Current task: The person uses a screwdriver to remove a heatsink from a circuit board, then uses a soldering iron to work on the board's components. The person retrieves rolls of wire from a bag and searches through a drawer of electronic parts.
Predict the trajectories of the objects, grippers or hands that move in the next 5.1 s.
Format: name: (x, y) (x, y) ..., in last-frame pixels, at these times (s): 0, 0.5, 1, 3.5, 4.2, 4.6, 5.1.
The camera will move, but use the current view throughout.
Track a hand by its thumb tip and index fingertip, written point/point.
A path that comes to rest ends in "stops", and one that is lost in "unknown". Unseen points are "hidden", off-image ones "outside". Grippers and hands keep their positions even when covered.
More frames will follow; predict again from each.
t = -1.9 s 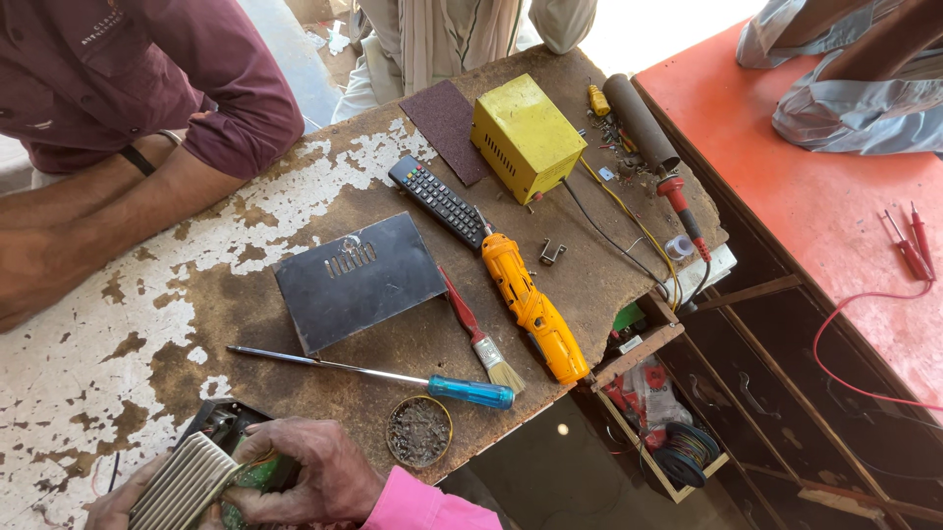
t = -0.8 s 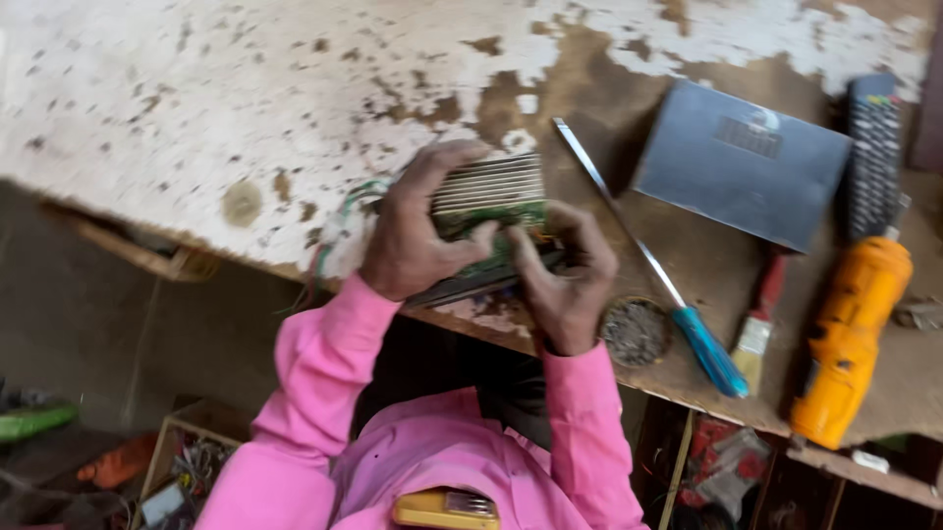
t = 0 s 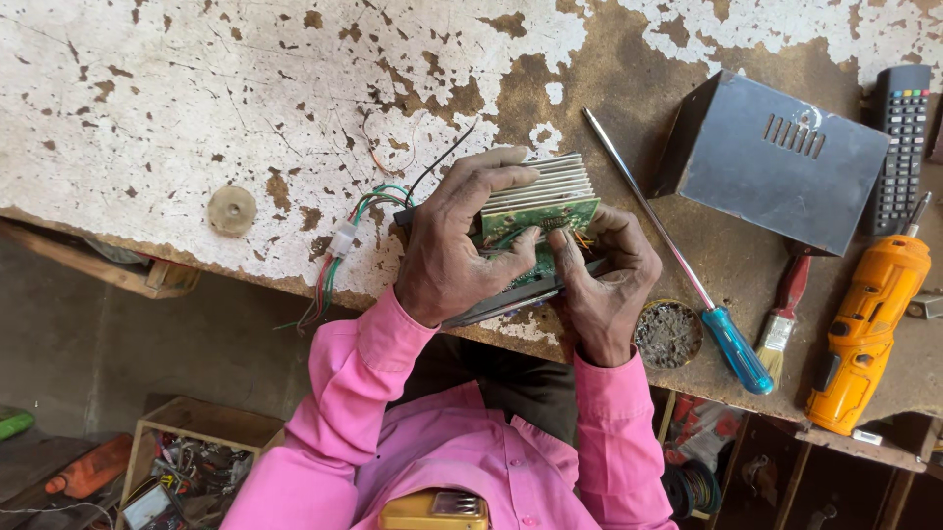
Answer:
circuit board with finned heatsink: (539, 209) (517, 175) stops
open black metal chassis with wires: (511, 287) (502, 274) (486, 263) stops
left hand: (528, 235)/(525, 171) (499, 192)/(460, 159) (362, 176)/(345, 154) (485, 201)/(465, 203) stops
right hand: (556, 232)/(579, 212) (573, 189)/(580, 170) (567, 260)/(599, 218) unknown

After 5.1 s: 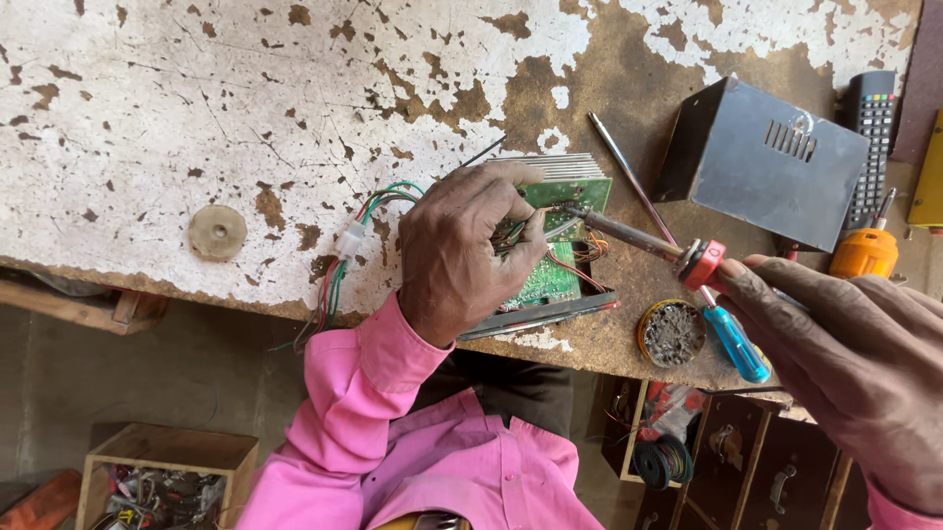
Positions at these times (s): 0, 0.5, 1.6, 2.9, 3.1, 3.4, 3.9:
red-handled soldering iron: (701, 264) (698, 253) (729, 263) (695, 250) (727, 257) (766, 317) (700, 295)
left hand: (533, 219)/(515, 224) (537, 214)/(525, 216) (542, 208)/(530, 202) stops
right hand: (748, 326)/(727, 264) (739, 311)/(719, 248) (769, 327)/(758, 253) (770, 319)/(720, 246) (772, 318)/(757, 257) (779, 361)/(794, 316) (723, 336)/(735, 302)

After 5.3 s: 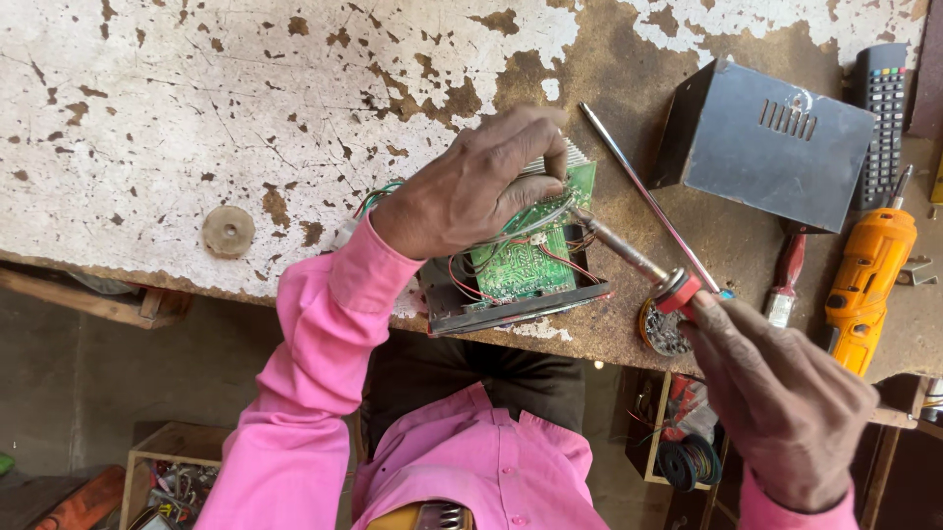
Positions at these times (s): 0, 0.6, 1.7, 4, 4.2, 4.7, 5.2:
circuit board with finned heatsink: (563, 180) (566, 197) (563, 200) (544, 232) (544, 232) (544, 232) (552, 219)
open black metal chassis with wires: (513, 272) (513, 272) (513, 272) (513, 272) (513, 272) (513, 272) (517, 298)
red-handled soldering iron: (678, 291) (648, 312) (646, 309) (772, 369) (905, 496) outside hidden
left hand: (568, 185)/(564, 162) (566, 208)/(551, 187) (570, 210)/(580, 174) outside (355, 308)/(361, 309) (404, 165)/(382, 151) (544, 246)/(529, 172)
right hand: (689, 332)/(703, 299) (657, 344)/(672, 315) (652, 347)/(670, 317) (738, 377)/(762, 350) (874, 512)/(915, 503) outside unknown

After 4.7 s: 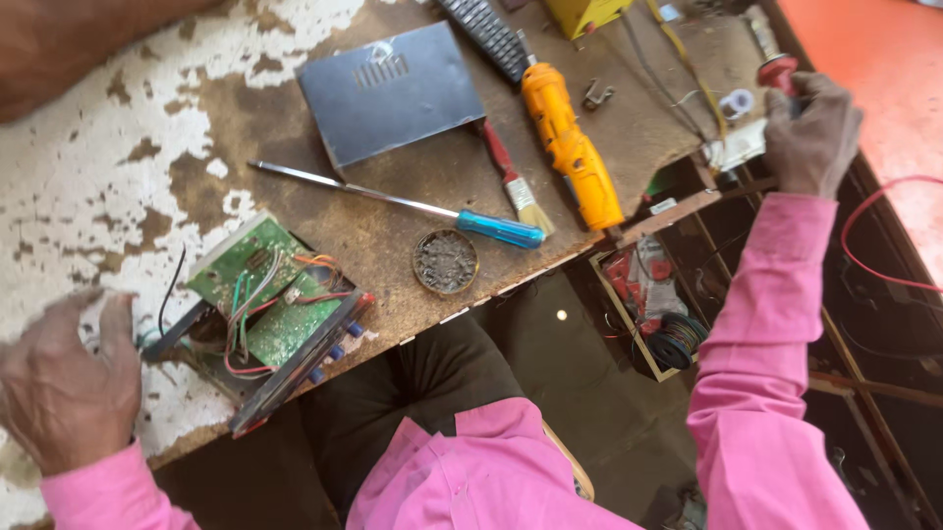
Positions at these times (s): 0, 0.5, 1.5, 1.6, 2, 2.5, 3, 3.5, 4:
circuit board with finned heatsink: (248, 265) (244, 254) (292, 391) (289, 394) (296, 345) (287, 346) (284, 369) (277, 364) (279, 349)
open black metal chassis with wires: (268, 336) (283, 329) (270, 338) (270, 336) (277, 284) (277, 281) (264, 271) (265, 272) (245, 292)
left hand: (121, 298)/(101, 299) (271, 275)/(226, 231) (301, 418)/(271, 387) (302, 425)/(279, 399) (302, 386)/(283, 374) (364, 361)/(264, 372) (357, 338)/(248, 362) (357, 341)/(233, 358) (356, 341)/(231, 352)

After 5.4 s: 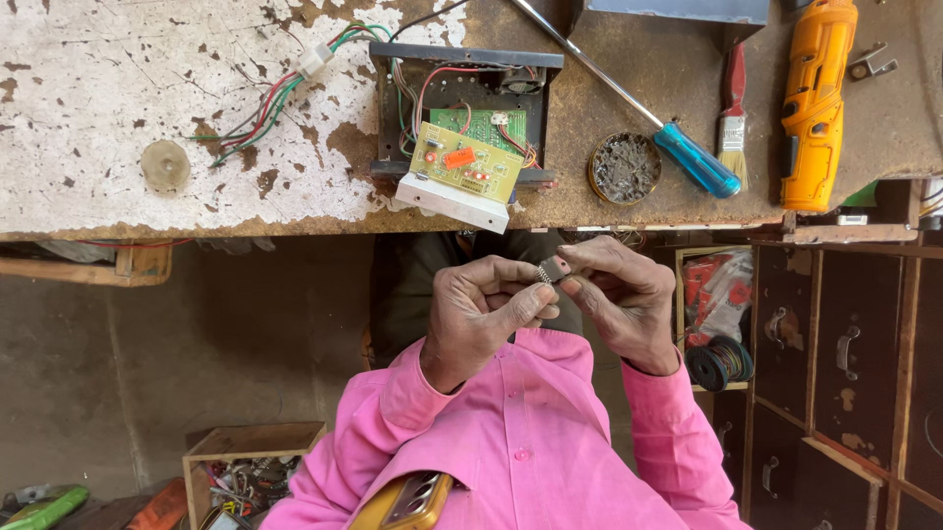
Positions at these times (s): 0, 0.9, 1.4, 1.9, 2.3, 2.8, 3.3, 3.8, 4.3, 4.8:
small black multi-pin IC chip: (554, 269) (556, 271) outside (652, 83) hidden hidden hidden hidden hidden hidden
left hand: (538, 294)/(544, 275) (546, 297)/(546, 273) (381, 359)/(373, 350) (394, 417)/(391, 400) (303, 488)/(303, 465) outside outside outside outside outside
right hand: (562, 285)/(564, 248) (559, 250)/(570, 246) outside (351, 295)/(300, 293) outside outside outside outside outside outside

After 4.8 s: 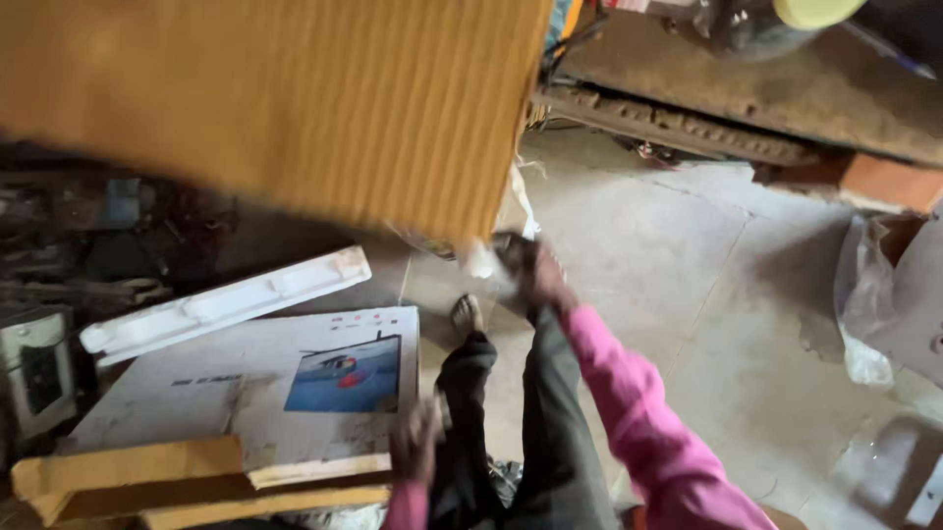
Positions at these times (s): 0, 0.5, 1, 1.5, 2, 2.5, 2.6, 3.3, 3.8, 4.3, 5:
white cloth sack: (494, 228) (468, 281) (630, 445) (734, 487) (677, 449) (703, 471) (704, 470) (658, 397) (675, 451) stops
blue and white wire coil: hidden hidden hidden hidden hidden (645, 446) (678, 487) (708, 400) (703, 493) outside outside
red and white wrapped wire coil: hidden hidden hidden hidden hidden hidden hidden (654, 409) outside outside outside
left hand: (453, 396)/(407, 364) (495, 284)/(431, 260) (538, 394)/(490, 372) (618, 453)/(569, 440) (560, 456)/(548, 425) outside/(714, 492) (671, 511)/(704, 473) (683, 430)/(673, 406) (682, 517)/(674, 473) outside outside
right hand: (489, 228)/(481, 209) (486, 467)/(471, 450) outside (717, 475)/(716, 448) (678, 419)/(670, 389) (655, 489)/(652, 445) (671, 513)/(684, 466) (663, 430)/(676, 407) outside outside outside

